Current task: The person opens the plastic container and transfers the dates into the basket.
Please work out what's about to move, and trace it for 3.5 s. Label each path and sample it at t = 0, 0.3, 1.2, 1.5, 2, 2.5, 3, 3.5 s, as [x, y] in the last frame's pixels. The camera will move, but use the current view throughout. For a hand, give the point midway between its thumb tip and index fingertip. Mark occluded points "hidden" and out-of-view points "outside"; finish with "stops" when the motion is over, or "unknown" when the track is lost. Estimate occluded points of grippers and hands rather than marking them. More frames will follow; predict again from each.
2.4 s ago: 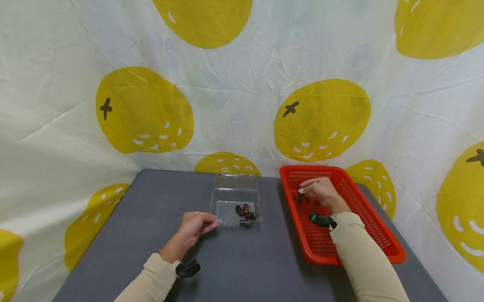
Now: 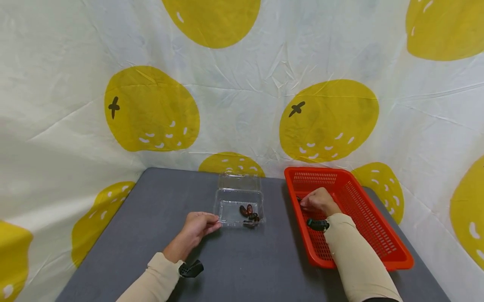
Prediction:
dark oblong date: [244, 211] [244, 211] [244, 211] [244, 211] [240, 211] [240, 209] [237, 207] [244, 196]
right hand: [308, 204] [305, 188] [264, 189] [254, 200] [245, 210] [246, 211] [242, 208] [249, 194]

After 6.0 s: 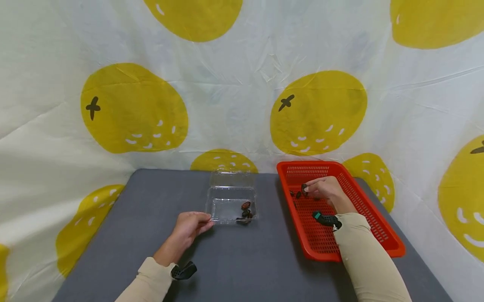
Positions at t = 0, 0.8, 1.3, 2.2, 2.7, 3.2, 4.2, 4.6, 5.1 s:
dark oblong date: [304, 190] [302, 197] [301, 205] [304, 207] [304, 207] [304, 207] [304, 207] [304, 207] hidden
right hand: [310, 187] [310, 194] [310, 201] [295, 183] [263, 191] [244, 213] [246, 220] [247, 212] unknown

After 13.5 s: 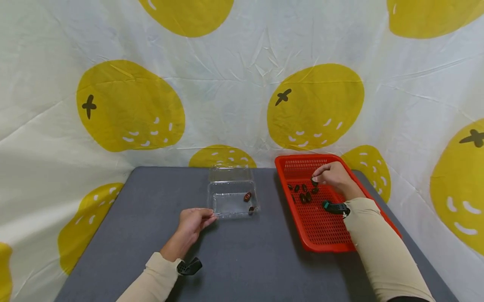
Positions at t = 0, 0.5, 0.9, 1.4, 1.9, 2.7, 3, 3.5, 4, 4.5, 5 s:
blackish date: [315, 182] [319, 187] [318, 193] [316, 196] stops
right hand: [318, 179] [324, 183] [323, 188] [323, 192] [322, 188] [294, 170] [281, 170] [259, 180] [250, 190] [249, 196] [248, 196]

